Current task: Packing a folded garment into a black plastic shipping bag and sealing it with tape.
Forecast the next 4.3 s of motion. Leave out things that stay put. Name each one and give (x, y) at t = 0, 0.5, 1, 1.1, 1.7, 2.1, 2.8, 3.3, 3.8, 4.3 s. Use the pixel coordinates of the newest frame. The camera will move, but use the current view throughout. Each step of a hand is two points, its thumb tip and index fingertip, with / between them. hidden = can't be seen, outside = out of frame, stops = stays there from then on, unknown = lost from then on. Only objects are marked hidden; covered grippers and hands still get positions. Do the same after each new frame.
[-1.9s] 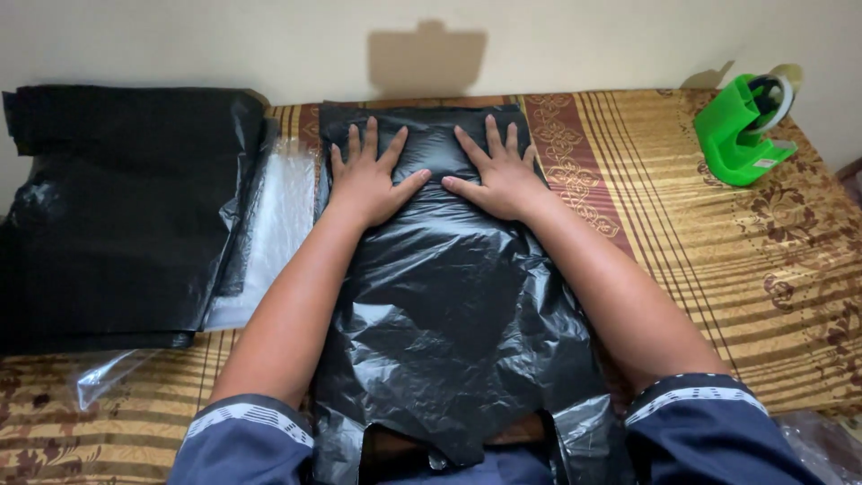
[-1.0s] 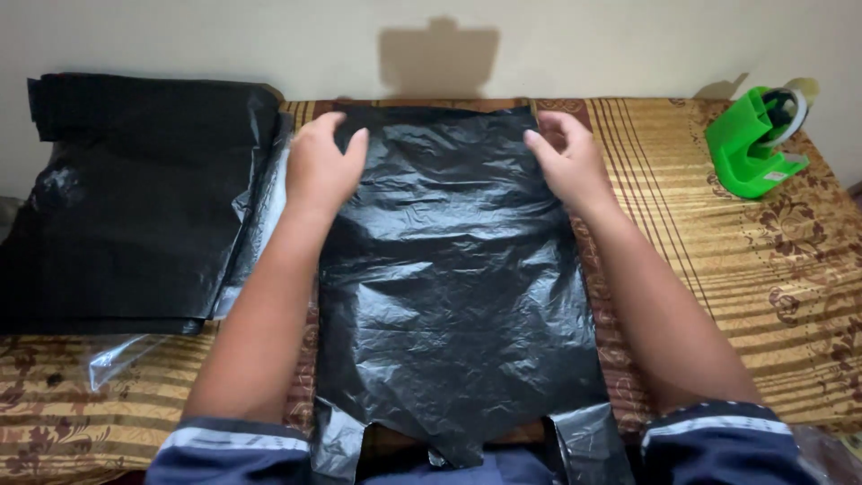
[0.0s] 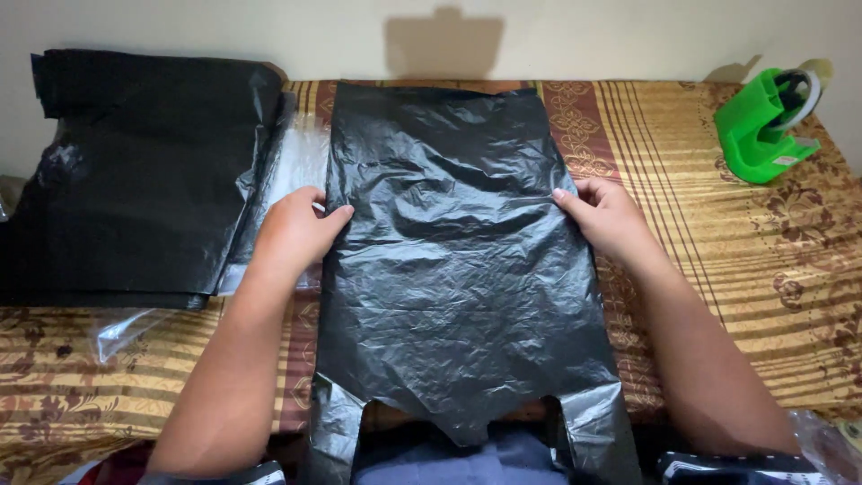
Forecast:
black plastic bag with garment inside: (455, 249) (461, 256) (461, 264) (461, 264) (461, 264) (466, 270) (475, 256) (483, 230) (472, 257) (471, 259)
left hand: (350, 214)/(328, 210) (349, 221)/(336, 234) (406, 150)/(379, 114) (426, 128)/(407, 90) (419, 146)/(393, 119) (409, 141)/(396, 122) (427, 126)/(410, 115) (445, 129)/(423, 92) (405, 194)/(383, 153) (349, 235)/(337, 256)
right hand: (555, 197)/(558, 192) (569, 191)/(565, 202) (515, 141)/(524, 124) (485, 138)/(490, 105) (480, 161)/(487, 125) (517, 152)/(548, 140) (534, 175)/(547, 183) (519, 120)/(539, 148) (572, 226)/(575, 237) (583, 247)/(582, 254)

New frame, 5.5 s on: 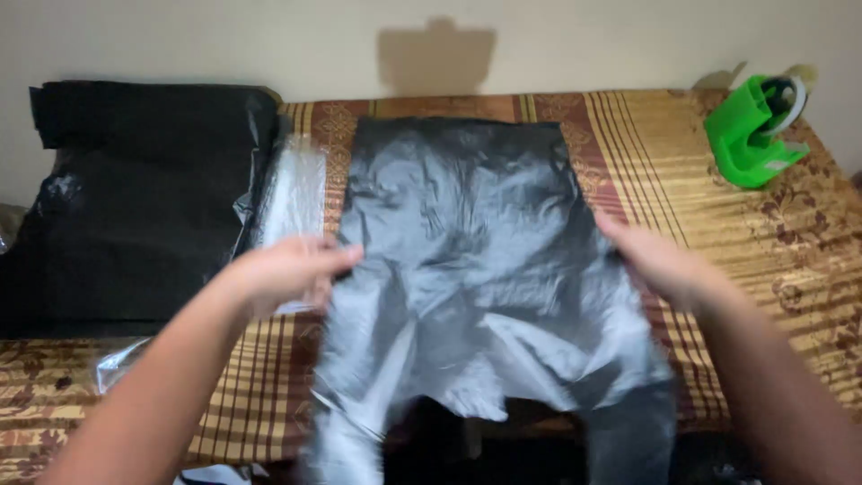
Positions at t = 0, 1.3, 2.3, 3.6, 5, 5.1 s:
black plastic bag with garment inside: (474, 269) (466, 281) (462, 232) (477, 288) (490, 96) (484, 165)
left hand: (356, 254)/(348, 259) (335, 289)/(366, 285) (369, 205)/(351, 187) (359, 205)/(360, 204) (368, 168)/(380, 150) (372, 251)/(386, 239)
right hand: (603, 217)/(579, 258) (595, 301)/(576, 290) (542, 183)/(553, 173) (543, 173)/(546, 179) (617, 173)/(619, 154) (616, 251)/(593, 227)

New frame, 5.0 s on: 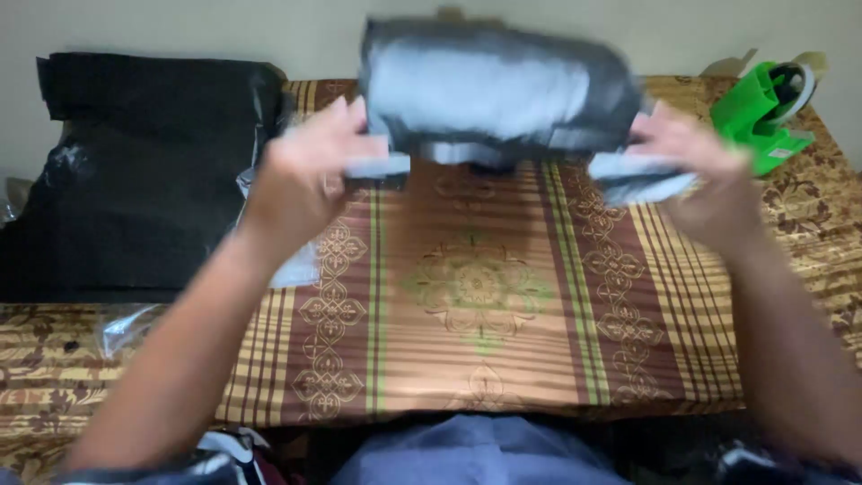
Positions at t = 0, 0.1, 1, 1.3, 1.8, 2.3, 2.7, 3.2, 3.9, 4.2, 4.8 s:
black plastic bag with garment inside: (496, 94) (488, 163) (491, 173) (499, 166) (485, 175) (497, 180) (495, 182) (498, 183) (511, 180) (501, 180) (492, 166)
left hand: (373, 163)/(386, 145) (374, 245)/(388, 233) (387, 279)/(395, 270) (391, 284)/(398, 281) (396, 299)/(402, 296) (417, 276)/(418, 267) (601, 230)/(609, 188) (605, 231)/(622, 187) (350, 262)/(384, 218) (378, 293)/(403, 256) (387, 291)/(399, 250)
right hand: (619, 175)/(622, 156) (616, 253)/(593, 228) (414, 211)/(407, 208) (427, 167)/(416, 157) (390, 252)/(385, 227) (613, 233)/(642, 224) (620, 288)/(630, 291) (611, 307)/(619, 315) (630, 277)/(608, 271) (607, 213)/(605, 200) (411, 235)/(403, 188)

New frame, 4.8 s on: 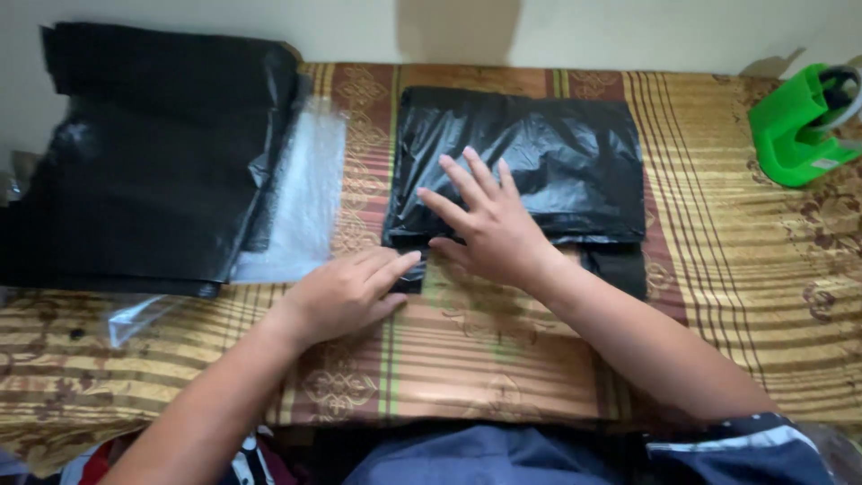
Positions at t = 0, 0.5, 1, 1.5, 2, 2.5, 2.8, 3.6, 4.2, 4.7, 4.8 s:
black plastic bag with garment inside: (519, 168) (523, 168) (522, 171) (521, 166) (513, 164) (516, 170) (520, 171) (521, 170) (500, 172) (516, 175) (515, 177)
left hand: (403, 294)/(417, 253) (414, 296)/(408, 290) (422, 220)/(426, 208) (408, 204)/(409, 192) (403, 196)/(408, 201) (404, 223)/(407, 226) (411, 216)/(406, 212) (444, 221)/(426, 184) (450, 227)/(429, 180) stops
right hand: (429, 238)/(423, 189) (428, 223)/(420, 180) (412, 290)/(424, 286) (432, 164)/(435, 170) (431, 323)/(419, 230) (428, 241)/(424, 233) (432, 198)/(435, 183) (424, 179)/(428, 171) (543, 143)/(540, 134) outside (853, 140)/outside

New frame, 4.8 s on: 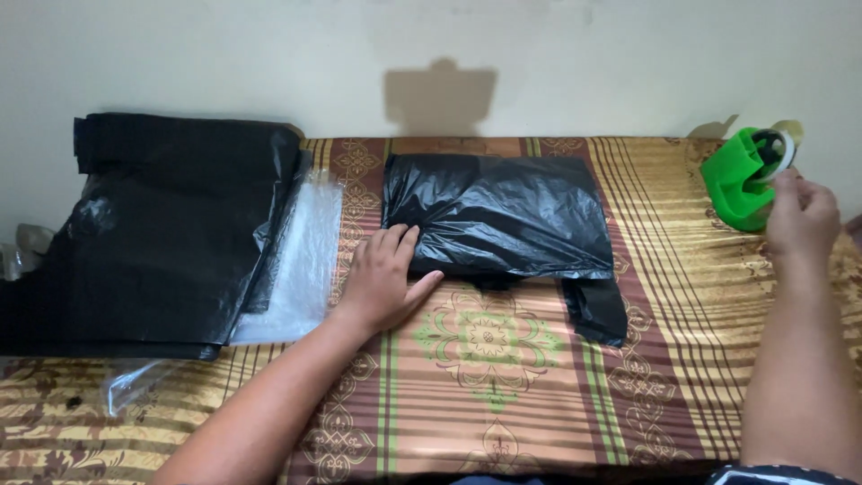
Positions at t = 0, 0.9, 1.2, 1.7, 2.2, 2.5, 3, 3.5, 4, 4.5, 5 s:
right hand: (790, 175)/(802, 186) (796, 172)/(784, 186) (791, 178)/(783, 178) (827, 188)/(812, 195) (801, 179)/(841, 200) (807, 184)/(816, 199) (806, 185)/(834, 197) (809, 175)/(801, 174) (800, 183)/(799, 191) (813, 185)/(798, 203) (793, 199)/(794, 221)

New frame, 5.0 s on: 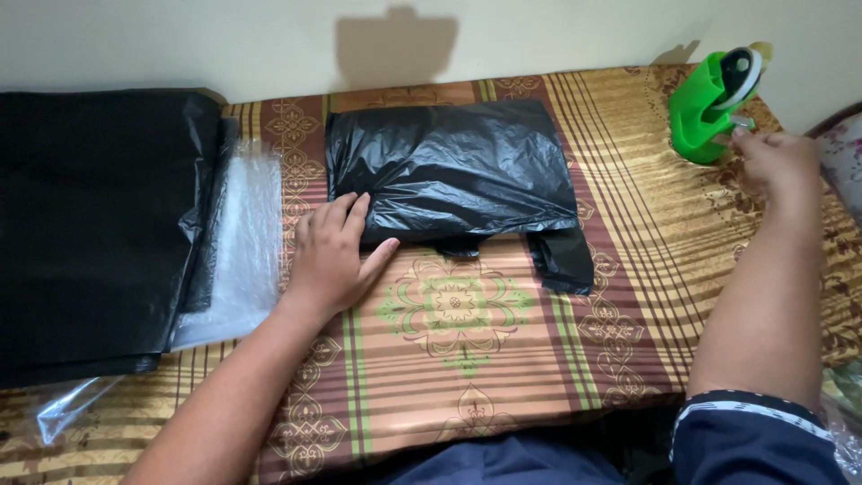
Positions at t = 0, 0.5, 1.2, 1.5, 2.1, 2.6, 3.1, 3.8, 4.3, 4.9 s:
green tape dispenser: (706, 110) (706, 110) (693, 97) stops
piece of clear tape: hidden hidden (783, 121) (660, 78) (533, 130) (533, 130) (533, 132) (532, 134) stops
right hand: (742, 131)/(743, 152) (741, 136)/(742, 154) (796, 119)/(795, 129) (674, 70)/(668, 68) (539, 140)/(534, 132) (539, 141)/(535, 131) (540, 144)/(534, 133) (539, 145)/(535, 135) stops

